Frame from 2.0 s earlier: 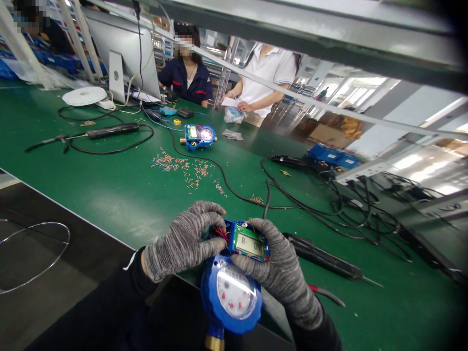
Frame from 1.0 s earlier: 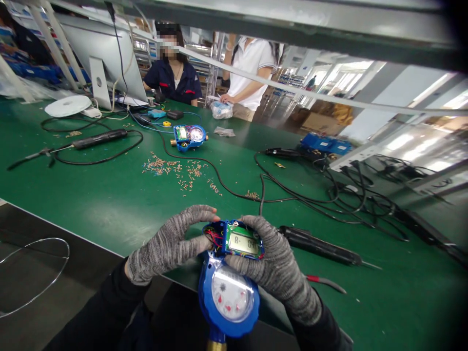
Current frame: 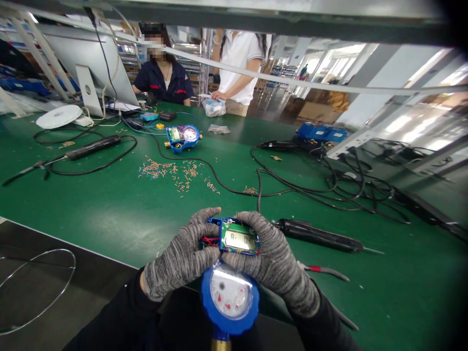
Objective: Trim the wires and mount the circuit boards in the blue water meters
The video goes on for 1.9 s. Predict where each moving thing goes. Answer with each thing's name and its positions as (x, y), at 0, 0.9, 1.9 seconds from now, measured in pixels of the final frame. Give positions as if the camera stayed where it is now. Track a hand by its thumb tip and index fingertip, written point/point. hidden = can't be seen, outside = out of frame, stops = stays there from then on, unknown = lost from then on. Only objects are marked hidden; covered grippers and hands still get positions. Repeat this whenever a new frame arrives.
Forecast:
left hand: (224, 251)/(226, 237) (243, 255)/(241, 216) (237, 252)/(234, 220)
right hand: (224, 255)/(236, 219) (232, 280)/(249, 211) (258, 297)/(275, 258)

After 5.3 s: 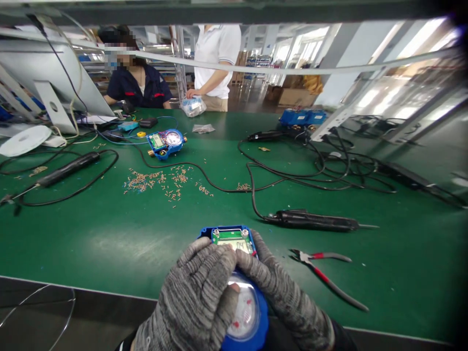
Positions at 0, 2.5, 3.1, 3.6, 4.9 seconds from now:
blue water meter with LCD circuit board: (238, 287) (243, 306) (241, 304) (241, 304) (238, 298)
black electric screwdriver: (318, 222) (467, 243) outside hidden hidden
left hand: (226, 284)/(234, 257) (256, 282)/(247, 254) (245, 284)/(246, 266) (247, 282)/(246, 268) (241, 284)/(245, 253)

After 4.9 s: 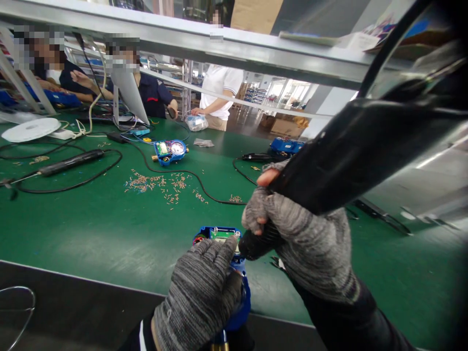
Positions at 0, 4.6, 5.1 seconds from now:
blue water meter with LCD circuit board: (229, 278) hidden (211, 267)
black electric screwdriver: hidden (243, 167) (228, 168)

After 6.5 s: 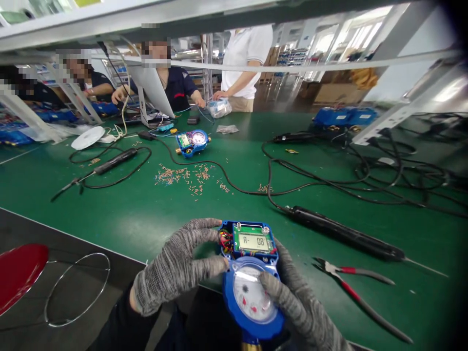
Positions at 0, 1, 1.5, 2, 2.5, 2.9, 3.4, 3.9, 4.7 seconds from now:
left hand: (224, 258)/(228, 239) (224, 225)/(227, 226) (223, 242)/(237, 231) (219, 242)/(219, 232) (229, 231)/(227, 232) (228, 238)/(230, 233) (227, 229)/(231, 228) (228, 227)/(231, 222) (225, 228)/(223, 219)
right hand: (263, 266)/(264, 233) (265, 268)/(265, 233) (266, 269)/(264, 233) (267, 266)/(265, 232) (266, 269)/(265, 233) (267, 268)/(264, 232) (269, 268)/(266, 232) (270, 268)/(266, 232) (272, 270)/(267, 234)

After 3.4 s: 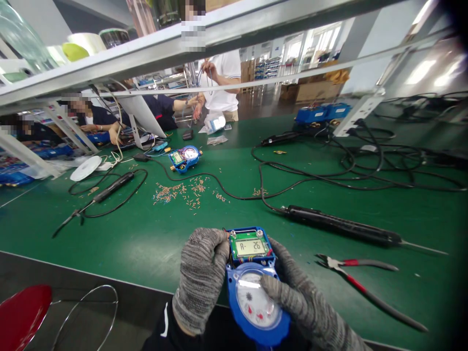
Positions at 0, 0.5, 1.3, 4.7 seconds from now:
left hand: (223, 240)/(227, 238) (224, 238)/(226, 232) (222, 239)/(219, 230) (220, 243)/(223, 239)

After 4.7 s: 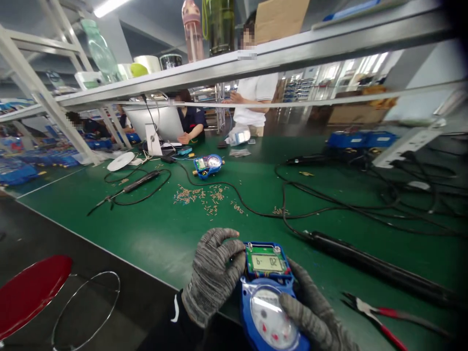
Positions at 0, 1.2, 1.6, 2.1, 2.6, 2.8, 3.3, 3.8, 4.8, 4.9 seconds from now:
left hand: (240, 251)/(243, 248) (240, 267)/(247, 255) (241, 259)/(252, 256) (232, 275)/(240, 264) (235, 276)/(239, 264) (236, 278)/(242, 259) (241, 252)/(243, 251) (243, 247)/(246, 247) (244, 264)/(246, 261) (245, 262)/(246, 262)

